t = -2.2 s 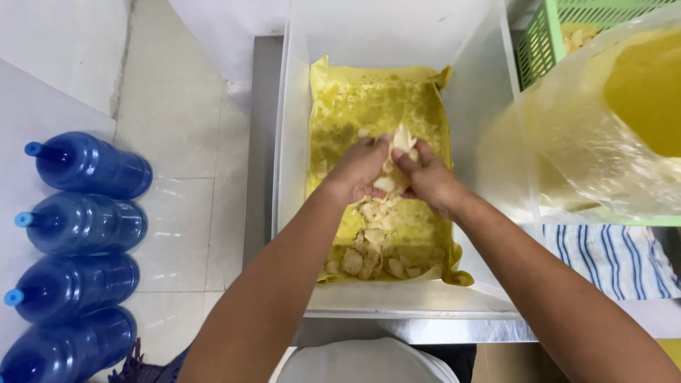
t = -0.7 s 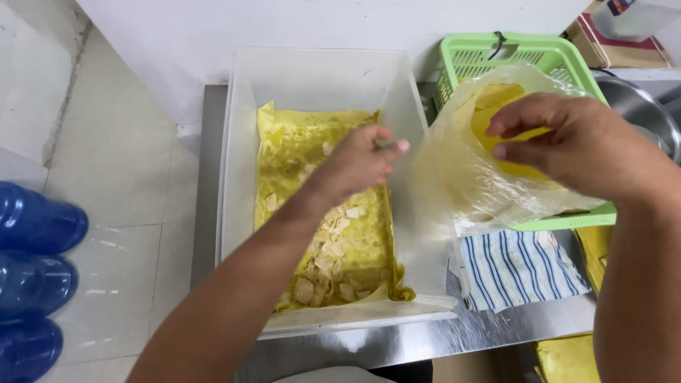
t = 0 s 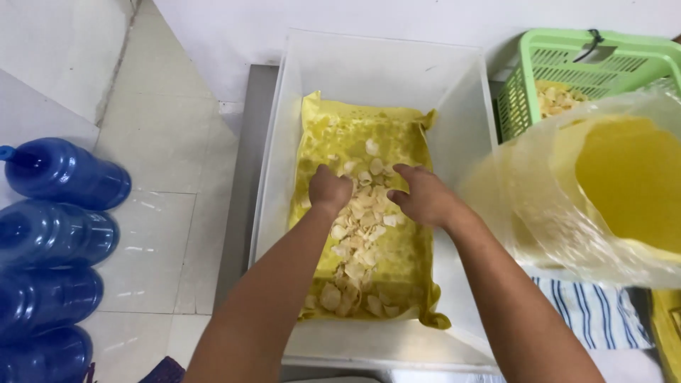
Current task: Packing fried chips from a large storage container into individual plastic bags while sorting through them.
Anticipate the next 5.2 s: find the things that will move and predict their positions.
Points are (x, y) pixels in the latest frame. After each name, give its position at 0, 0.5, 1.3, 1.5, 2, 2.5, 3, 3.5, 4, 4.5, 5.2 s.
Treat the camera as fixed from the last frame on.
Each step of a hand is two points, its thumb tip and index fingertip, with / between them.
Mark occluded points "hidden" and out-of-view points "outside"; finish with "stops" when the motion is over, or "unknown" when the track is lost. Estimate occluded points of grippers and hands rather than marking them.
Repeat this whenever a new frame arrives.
handful of fried chips: hidden hidden hidden hidden hidden (358, 248) (374, 195) outside hidden hidden hidden
left hand: (347, 179)/(333, 176) (357, 162)/(351, 168) (357, 188)/(355, 184) (360, 220)/(354, 212) (341, 232)/(330, 237) (358, 213)/(350, 221) (375, 175)/(365, 167) outside outside (323, 199)/(332, 186) (322, 187)/(333, 169)
right hand: (393, 192)/(397, 166) (372, 183)/(375, 176) (358, 200)/(359, 182) (358, 226)/(357, 213) (372, 229)/(402, 225) (352, 227)/(365, 227) (376, 182)/(380, 171) outside outside (395, 192)/(405, 175) (357, 283)/(342, 259)

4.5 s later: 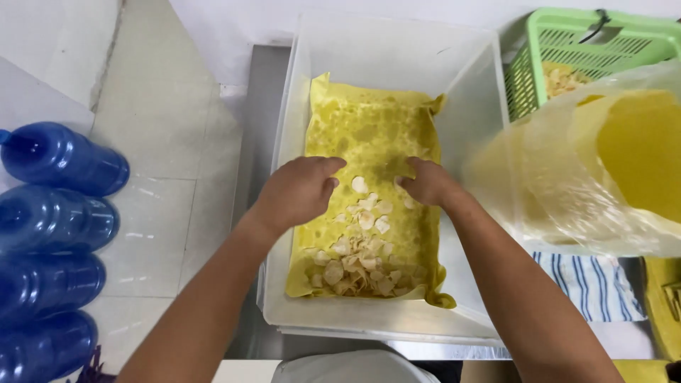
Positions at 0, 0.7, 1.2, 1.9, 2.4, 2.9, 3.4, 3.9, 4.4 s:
handful of fried chips: hidden hidden hidden hidden (357, 235) (367, 218) (361, 205) (424, 118) outside
left hand: (333, 182)/(341, 169) (332, 170)/(342, 152) (344, 222)/(333, 215) (359, 226)/(355, 243) (355, 232)/(331, 220) (354, 225)/(343, 193) (358, 224)/(356, 195) (403, 150)/(423, 91) outside
right hand: (401, 177)/(410, 159) (363, 266)/(348, 244) (366, 276)/(381, 250) (355, 252)/(380, 246) (349, 279)/(371, 219) (377, 242)/(382, 196) (358, 229)/(357, 200) (419, 157)/(428, 103) outside

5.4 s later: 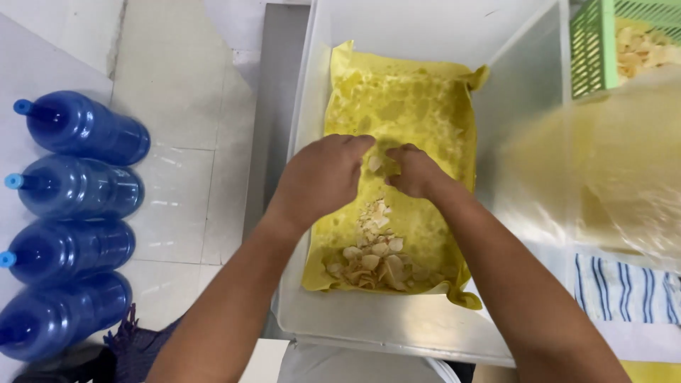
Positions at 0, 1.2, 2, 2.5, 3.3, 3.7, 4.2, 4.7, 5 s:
handful of fried chips: hidden hidden (372, 262) (369, 260) (473, 134) hidden hidden hidden hidden
left hand: (357, 166)/(373, 144) (364, 250)/(356, 247) (390, 239)/(375, 237) (386, 232)/(375, 231) (457, 140)/(447, 130) outside outside (366, 188)/(367, 175) (364, 183)/(365, 170)
right hand: (389, 179)/(387, 153) (390, 256)/(409, 247) (361, 292)/(381, 235) (356, 293)/(375, 241) (437, 179)/(462, 117) outside (667, 195)/(672, 155) (414, 205)/(416, 175) (383, 258)/(383, 248)

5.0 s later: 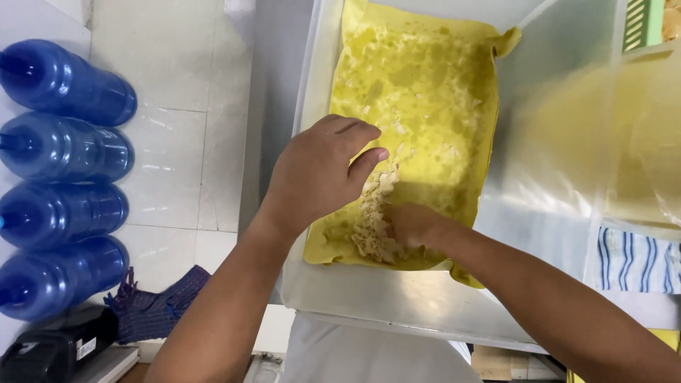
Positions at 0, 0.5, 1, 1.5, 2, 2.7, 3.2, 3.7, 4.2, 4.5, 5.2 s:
right hand: (386, 231)/(386, 221) (384, 243)/(381, 241) (409, 238)/(412, 243) (381, 262)/(395, 236) (389, 258)/(391, 243) outside (578, 164)/(614, 136) (382, 206)/(369, 181) (382, 206)/(377, 198) (396, 235)/(393, 231) (380, 259)/(377, 239)

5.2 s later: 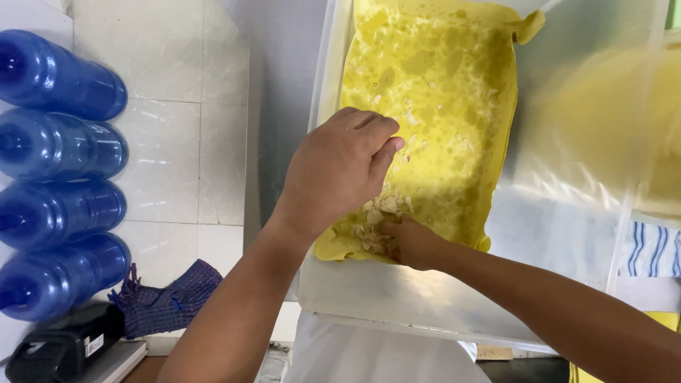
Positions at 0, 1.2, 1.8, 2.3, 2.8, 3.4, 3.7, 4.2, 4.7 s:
clear plastic bag lined with yellow paper: (612, 128) (612, 128) (612, 128) (612, 128) (612, 128) (612, 128) (612, 128) (612, 128) outside
left hand: (394, 143)/(397, 134) (393, 139)/(394, 128) (394, 141)/(397, 133) (386, 129)/(379, 134) (376, 81)/(362, 110) (397, 24)/(389, 25) (434, 10)/outside outside outside
right hand: (389, 251)/(384, 230) outside (372, 213)/(376, 190) (679, 98)/outside outside (573, 356)/(590, 336) (572, 341)/(592, 317) (581, 256)/(613, 242) outside

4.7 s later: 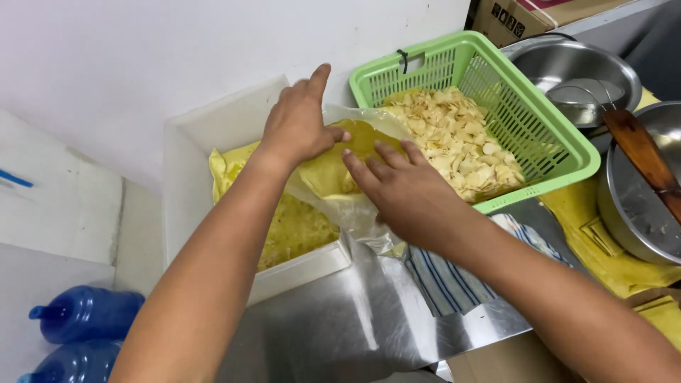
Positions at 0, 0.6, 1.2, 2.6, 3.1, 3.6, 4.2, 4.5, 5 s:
clear plastic bag lined with yellow paper: (346, 181) (352, 202) (387, 203) (361, 208) (396, 238) (379, 223) (366, 173) (395, 171) (353, 134)
left hand: (348, 135)/(326, 66) (311, 134)/(337, 105) (451, 292)/(427, 239) (393, 277)/(424, 280) (359, 294)/(373, 247) (307, 240)/(315, 244) (297, 158)/(303, 159) (302, 164)/(325, 180) (269, 108)/(282, 106)
right hand: (378, 224)/(347, 154) (426, 218)/(403, 220) (450, 308)/(446, 306) (427, 310)/(436, 321) (404, 209)/(436, 194) (418, 181)/(423, 162) (366, 84)/(384, 105) (422, 108)/(435, 133) (373, 56)/(370, 71)

